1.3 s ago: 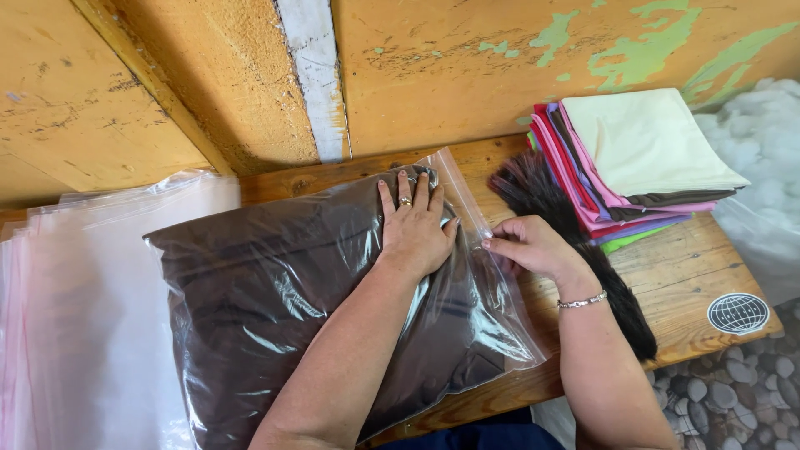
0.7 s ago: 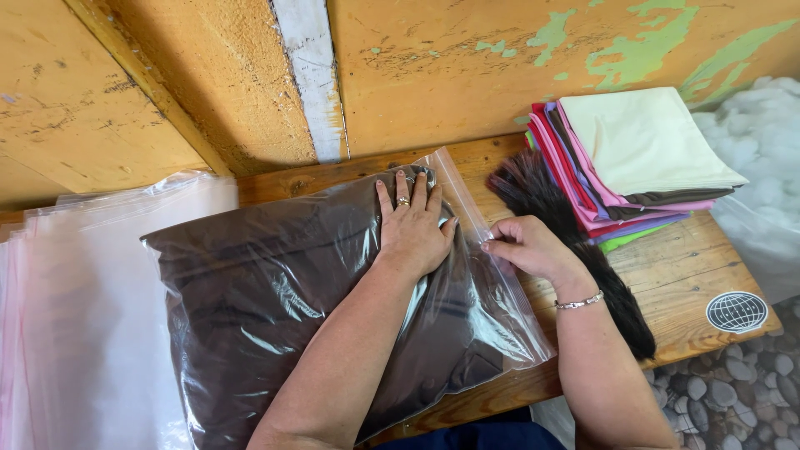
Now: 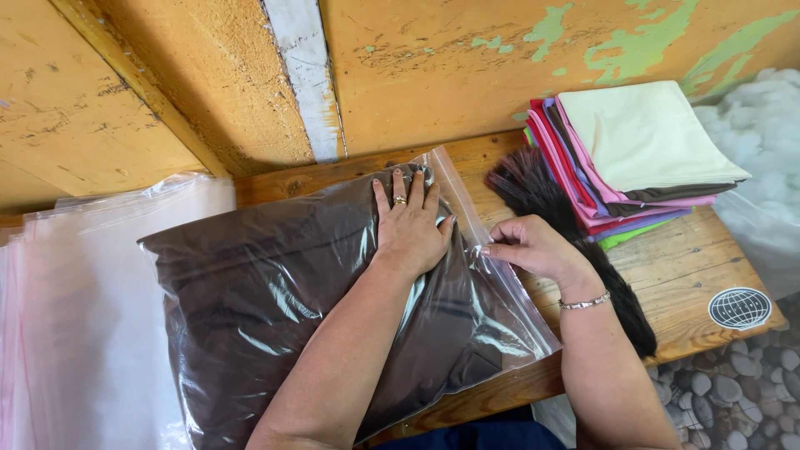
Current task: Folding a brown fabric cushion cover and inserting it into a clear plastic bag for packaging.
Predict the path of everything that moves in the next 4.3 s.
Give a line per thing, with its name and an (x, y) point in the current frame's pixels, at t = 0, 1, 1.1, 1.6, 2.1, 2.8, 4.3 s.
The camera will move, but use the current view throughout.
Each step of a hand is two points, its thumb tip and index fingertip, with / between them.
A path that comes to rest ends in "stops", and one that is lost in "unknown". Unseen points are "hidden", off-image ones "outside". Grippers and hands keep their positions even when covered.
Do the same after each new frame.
right hand: (486, 252)/(488, 252) (488, 257)/(485, 250) (486, 254)/(482, 248) (486, 246)/(483, 239) (484, 245)/(484, 241) (486, 250)/(483, 228) (475, 232)/(471, 231)

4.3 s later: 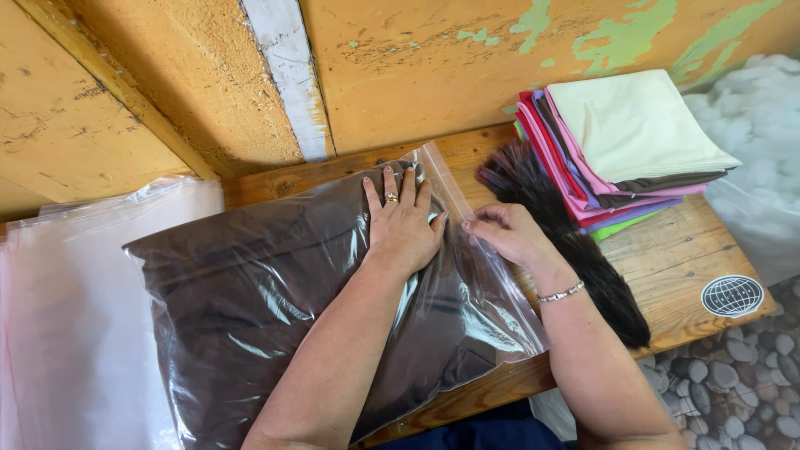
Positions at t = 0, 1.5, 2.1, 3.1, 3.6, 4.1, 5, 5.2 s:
left hand: (446, 215)/(425, 184) (445, 215)/(424, 184) (455, 208)/(425, 182) (459, 222)/(427, 182) (459, 222)/(425, 181) (460, 221)/(426, 181) (455, 176)/(432, 152) (479, 174)/(459, 137)
right hand: (467, 227)/(464, 226) (478, 246)/(480, 250) (476, 246)/(481, 252) (487, 273)/(491, 280) (519, 317)/(521, 322) (525, 333)/(528, 344) (509, 306)/(512, 314) (517, 297)/(522, 304)

